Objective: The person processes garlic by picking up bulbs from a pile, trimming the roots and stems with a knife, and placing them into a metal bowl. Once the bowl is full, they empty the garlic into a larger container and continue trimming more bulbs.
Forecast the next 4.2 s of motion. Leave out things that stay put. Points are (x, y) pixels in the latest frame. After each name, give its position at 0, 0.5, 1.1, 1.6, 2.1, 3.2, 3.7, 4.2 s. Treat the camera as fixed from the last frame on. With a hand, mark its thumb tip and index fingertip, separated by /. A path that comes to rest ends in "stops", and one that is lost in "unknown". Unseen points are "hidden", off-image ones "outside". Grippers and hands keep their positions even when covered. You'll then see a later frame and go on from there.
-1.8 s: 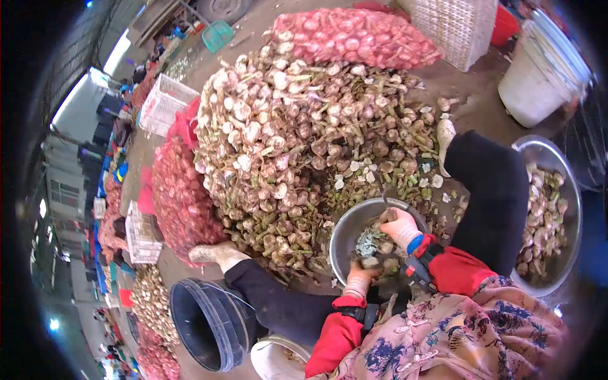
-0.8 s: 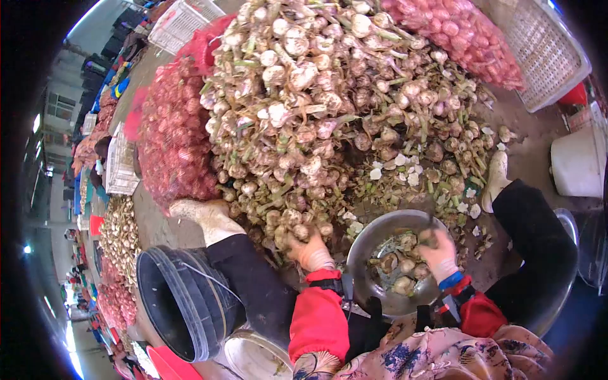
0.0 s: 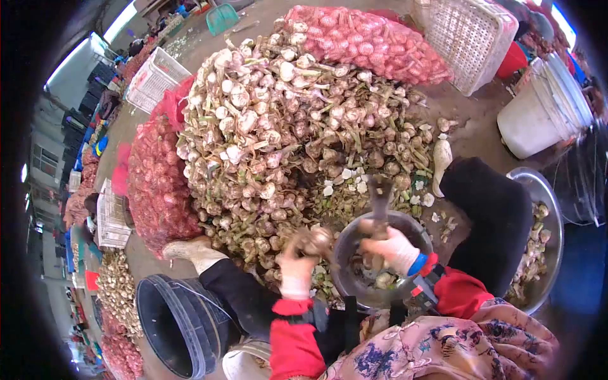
trimming knife with notched blade: (379, 204) (353, 272) (356, 249) (349, 282) (380, 231) (332, 279) (391, 237) (345, 281)
garlic bulb: (314, 241) (332, 284) (349, 294) (297, 289) (329, 251) hidden hidden hidden
garlic bulb: hidden hidden hidden hidden hidden (325, 266) (352, 301) (310, 276)
left hand: (318, 256)/(306, 230) (357, 295)/(322, 265) (369, 309)/(345, 275) (303, 307)/(300, 280) (345, 255)/(334, 246) (343, 279)/(324, 253) (373, 308)/(351, 290) (322, 282)/(322, 272)
right hand: (365, 245)/(362, 229) (373, 285)/(365, 269) (383, 260)/(379, 254) (367, 280)/(363, 272) (376, 242)/(375, 236) (362, 275)/(358, 268) (394, 251)/(390, 244) (362, 278)/(357, 270)

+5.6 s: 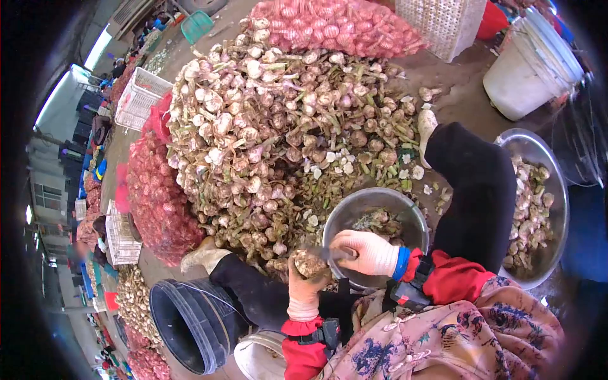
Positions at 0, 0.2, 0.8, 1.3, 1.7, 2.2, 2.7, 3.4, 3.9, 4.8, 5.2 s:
trimming knife with notched blade: (328, 254) (324, 280) (364, 213) (329, 245) (362, 214) (352, 225) (317, 278) (319, 277) (320, 283) (322, 260) (362, 224)
garlic bulb: (309, 263) (314, 265) (307, 280) (293, 261) hidden hidden hidden hidden hidden hidden hidden
garlic bulb: hidden hidden hidden hidden hidden hidden (311, 265) (317, 266) (320, 268) (280, 270) (321, 263)
left hand: (325, 273)/(313, 256) (326, 276)/(309, 255) (328, 286)/(295, 261) (290, 267)/(298, 252) (316, 243)/(305, 238) (297, 247)/(291, 238) (325, 277)/(311, 259) (332, 283)/(310, 264) (323, 272)/(312, 261) (290, 269)/(285, 259) (336, 269)/(331, 258)
right hand: (342, 265)/(333, 255) (355, 271)/(345, 263) (362, 227)/(359, 221) (350, 248)/(346, 244) (356, 228)/(357, 218) (348, 232)/(351, 223) (347, 263)/(339, 258) (353, 264)/(345, 260) (352, 270)/(343, 265) (345, 253)/(339, 247) (360, 235)/(358, 227)

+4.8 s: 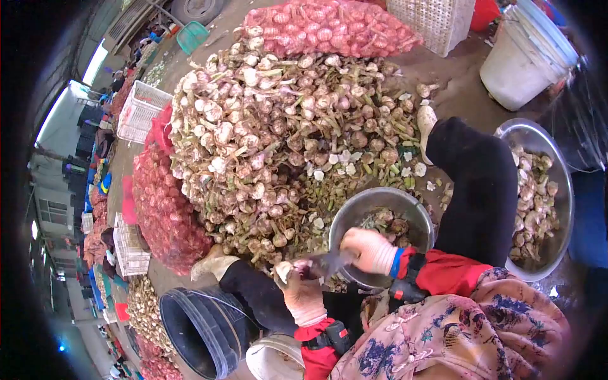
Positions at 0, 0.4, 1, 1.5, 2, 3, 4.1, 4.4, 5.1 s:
trimming knife with notched blade: (328, 261) (366, 224) (362, 221) (361, 226) (355, 219) (316, 278) (351, 238) (371, 206) (406, 190)
garlic bulb: (286, 274) (327, 265) hidden hidden hidden hidden hidden hidden hidden
garlic bulb: hidden hidden hidden hidden hidden (313, 269) (299, 272) (359, 259) hidden
left hand: (296, 272)/(291, 262) (342, 270)/(336, 259) (290, 230)/(288, 229) (294, 253)/(292, 241) (293, 239)/(291, 235) (330, 274)/(310, 258) (328, 267)/(322, 258) (368, 270)/(368, 256) (394, 275)/(390, 260)
right hand: (350, 254)/(344, 248) (365, 235)/(362, 227) (357, 229)/(361, 219) (354, 236)/(358, 225) (350, 241)/(352, 231) (347, 267)/(338, 260) (359, 249)/(353, 243) (370, 219)/(365, 212) (401, 249)/(401, 235)

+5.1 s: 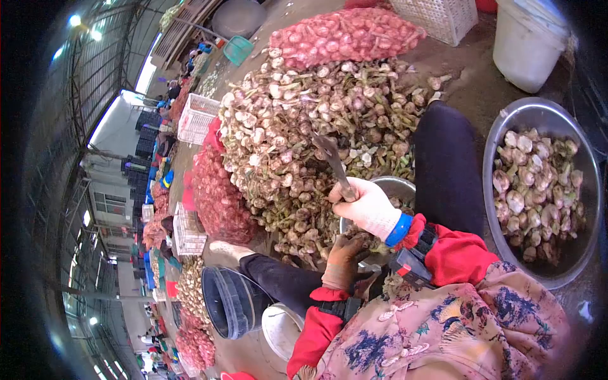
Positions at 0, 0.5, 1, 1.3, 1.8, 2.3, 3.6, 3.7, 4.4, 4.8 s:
trimming knife with notched blade: (335, 166) (343, 172) (347, 187) (353, 184) (338, 200) (308, 263) (359, 180) (358, 174) (352, 182) (337, 190)
garlic bulb: hidden hidden hidden hidden (317, 220) (302, 249) (343, 232) (349, 233) hidden hidden
left hand: (364, 247)/(363, 234) (348, 237)/(349, 226) (301, 256)/(305, 259) (327, 268)/(321, 261) (325, 222)/(318, 219) (309, 257)/(303, 243) (350, 234)/(346, 227) (339, 226)/(328, 221) (308, 224)/(304, 214) (289, 214)/(292, 218)
right hand: (333, 211)/(333, 200) (337, 212)/(335, 202) (343, 218)/(343, 211) (348, 211)/(350, 205) (336, 223)/(341, 215) (333, 252)/(327, 248) (354, 209)/(355, 201) (349, 204)/(352, 197) (344, 208)/(346, 204) (332, 218)/(332, 211)

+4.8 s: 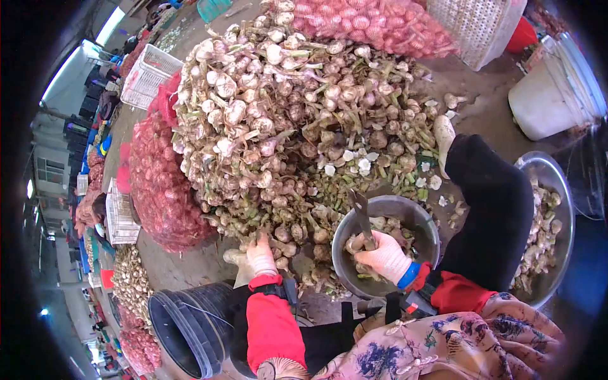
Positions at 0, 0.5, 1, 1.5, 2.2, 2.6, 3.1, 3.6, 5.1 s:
trimming knife with notched blade: (363, 219) (369, 213) (351, 220) (348, 232) (345, 234) (322, 272) (333, 306) (344, 271) (353, 242)
garlic bulb: hidden hidden hidden hidden hidden (307, 264) (331, 291) (287, 291) hidden
left hand: (268, 230)/(269, 233) (288, 239)/(276, 226) (276, 272)/(249, 252) (220, 366)/(210, 367) (295, 245)/(286, 238) (321, 281)/(303, 255) (352, 305)/(326, 281) (296, 299)/(296, 282) (301, 252)/(290, 236)
right hand: (356, 257)/(354, 246) (360, 245)/(360, 234) (346, 256)/(344, 246) (349, 267)/(348, 251) (343, 255)/(345, 250) (349, 273)/(342, 262) (365, 287)/(357, 280) (360, 276)/(356, 266) (347, 254)/(345, 243)

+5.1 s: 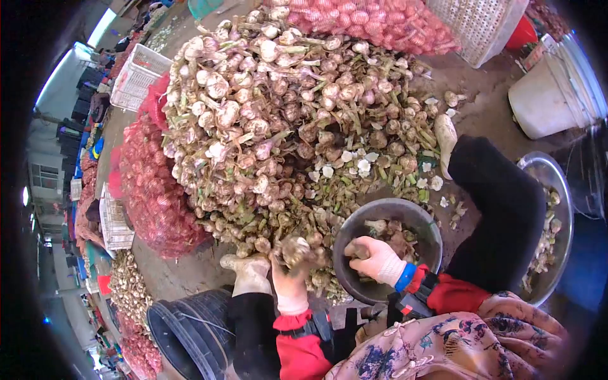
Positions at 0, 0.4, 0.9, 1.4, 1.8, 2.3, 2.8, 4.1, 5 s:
trimming knife with notched blade: (356, 250) (327, 319) (347, 242) (333, 283) (378, 229) (374, 210) (347, 250) (332, 282) (363, 226)
garlic bulb: (295, 252) (324, 301) (328, 321) (307, 303) (375, 268) hidden hidden hidden hidden
garlic bulb: hidden hidden hidden hidden hidden (307, 238) (322, 284) (304, 300) hidden
left hand: (303, 264)/(291, 246) (324, 307)/(312, 286) (352, 328)/(311, 305) (315, 313)/(317, 290) (348, 275)/(324, 263) (323, 239)/(304, 235) (333, 295)/(309, 273) (315, 309)/(307, 286) (322, 251)/(300, 240)
right hand: (351, 263)/(348, 251) (365, 302)/(356, 296) (366, 257)/(370, 249) (356, 292)/(349, 283) (365, 249)/(366, 237) (362, 242)/(363, 233) (348, 298)/(340, 285) (355, 290)/(349, 281) (358, 251)/(357, 242)

